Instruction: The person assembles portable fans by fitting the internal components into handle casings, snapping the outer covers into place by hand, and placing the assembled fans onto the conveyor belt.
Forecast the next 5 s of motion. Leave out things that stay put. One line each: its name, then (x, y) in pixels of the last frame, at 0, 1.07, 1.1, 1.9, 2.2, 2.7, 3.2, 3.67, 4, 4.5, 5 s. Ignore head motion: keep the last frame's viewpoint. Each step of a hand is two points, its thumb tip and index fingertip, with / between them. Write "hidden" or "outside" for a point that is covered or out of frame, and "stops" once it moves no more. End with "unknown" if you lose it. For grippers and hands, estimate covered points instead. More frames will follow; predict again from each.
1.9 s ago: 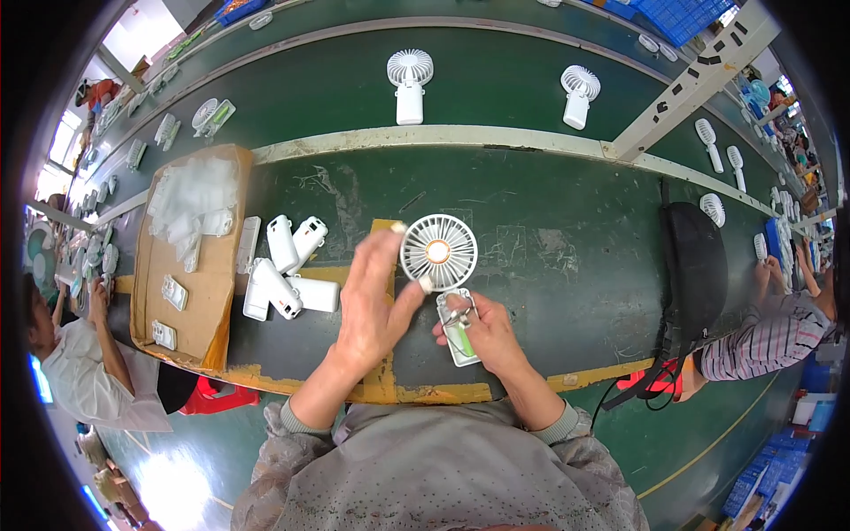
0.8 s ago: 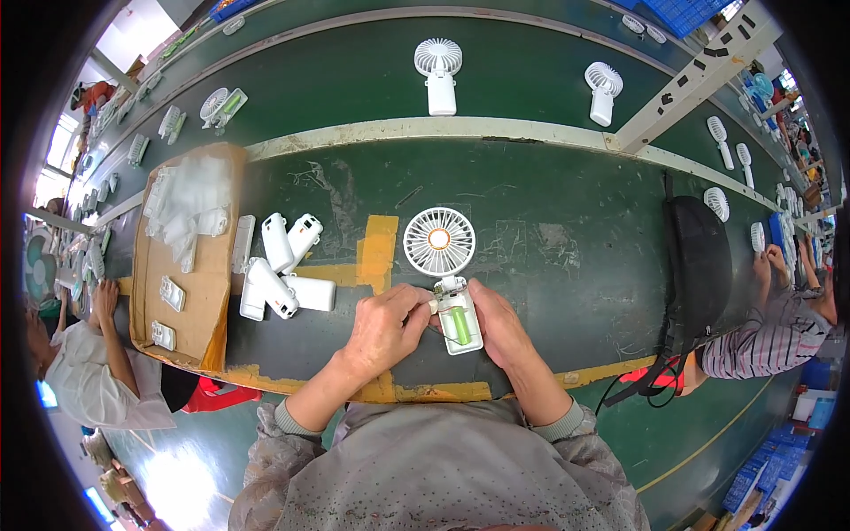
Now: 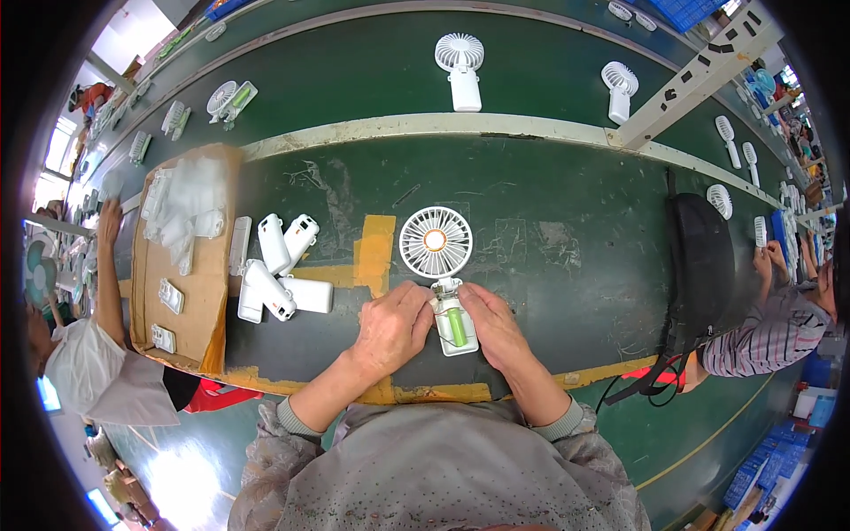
white plastic handle cover: (300, 236) (300, 236) (300, 236) (300, 236) (300, 236) (300, 236) (300, 236) (300, 236) (300, 236) (305, 227) (373, 247)
left hand: (425, 306)/(427, 302) (427, 322)/(447, 299) (427, 321)/(447, 298) (442, 307)/(443, 302) (440, 310)/(444, 302) (443, 310)/(449, 301) (419, 303)/(437, 285) (434, 320)/(436, 313) (437, 327)/(443, 313) (320, 266)/(317, 239) (366, 272)/(359, 232)
right hand: (461, 289)/(445, 291) (447, 313)/(440, 295) (447, 312)/(440, 294) (447, 310)/(439, 295) (448, 315)/(440, 293) (447, 312)/(443, 292) (453, 294)/(438, 293) (456, 288)/(442, 292) stops

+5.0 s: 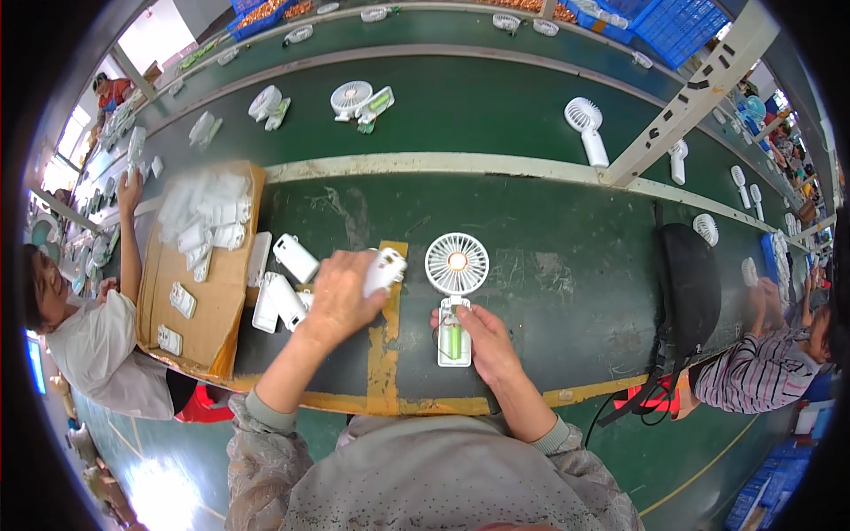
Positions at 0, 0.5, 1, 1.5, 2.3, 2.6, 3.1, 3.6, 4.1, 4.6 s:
white portable fan with green battery: (456, 296) (456, 293) (456, 286) (446, 288) (461, 285) (468, 296) (463, 290) (459, 276) (452, 264) (400, 117)
white plastic handle cover: (382, 272) (403, 314) (440, 326) (440, 328) (446, 329) (452, 335) (443, 327) (440, 312) (442, 303) (393, 140)
left hand: (376, 293)/(372, 257) (405, 340)/(387, 315) (442, 352)/(419, 312) (446, 358)/(419, 319) (451, 353)/(439, 345) (460, 366)/(443, 339) (454, 357)/(435, 337) (446, 342)/(446, 327) (446, 335)/(448, 324) (405, 174)/(398, 145)
right hand: (459, 309)/(444, 309) (458, 310)/(444, 309) (458, 323)/(443, 304) (449, 338)/(436, 303) (465, 324)/(453, 299) (468, 334)/(461, 307) (466, 319)/(456, 298) (458, 307)/(450, 289) (452, 298)/(444, 282) (436, 292)/(430, 281)

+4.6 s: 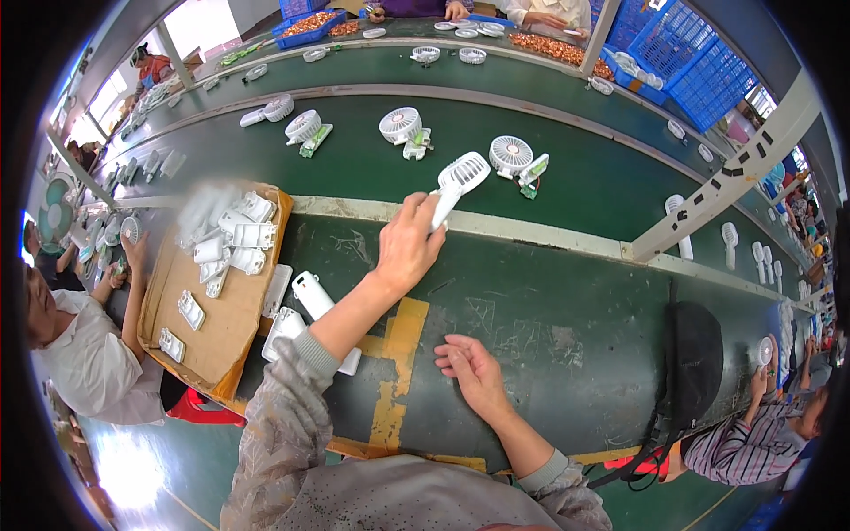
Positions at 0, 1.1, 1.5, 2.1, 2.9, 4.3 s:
white portable fan with green battery: (456, 186) (483, 179) stops
white portable fan with green battery: (405, 130) (429, 317) (435, 340) (375, 332) (417, 375) (448, 367)
white plastic handle cover: (444, 206) (473, 200) stops
left hand: (441, 230)/(439, 199) (419, 361)/(434, 336) (433, 330)/(417, 279) (370, 305)/(361, 282) (416, 349)/(404, 316) (429, 380)/(436, 367)
right hand: (454, 352)/(449, 339) (480, 345)/(478, 329) (453, 377)/(459, 359) (443, 380)/(459, 354) (429, 391)/(422, 387) (463, 371)/(443, 370)

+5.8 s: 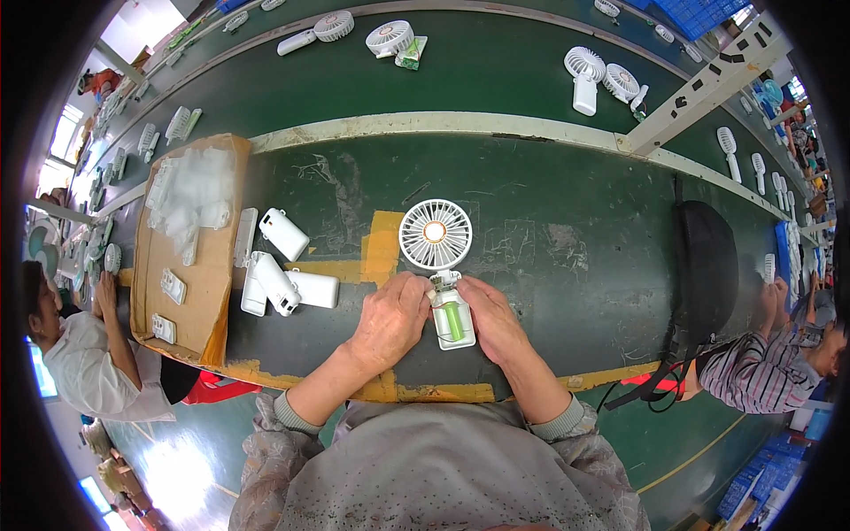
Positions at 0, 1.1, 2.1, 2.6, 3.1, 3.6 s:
left hand: (424, 300)/(425, 289) (427, 321)/(443, 291) (439, 298)/(437, 296) (440, 295)/(439, 294) (439, 294)/(438, 292) (429, 300)/(435, 285)
right hand: (462, 280)/(442, 282) (444, 307)/(436, 284) stops

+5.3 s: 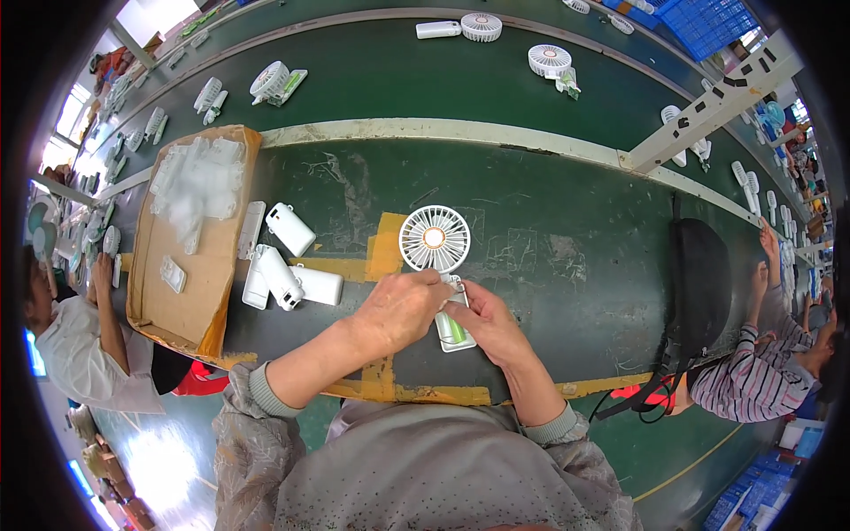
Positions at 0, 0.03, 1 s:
right hand: (448, 305)/(438, 284) (448, 306)/(438, 284) (475, 276)/(452, 280)

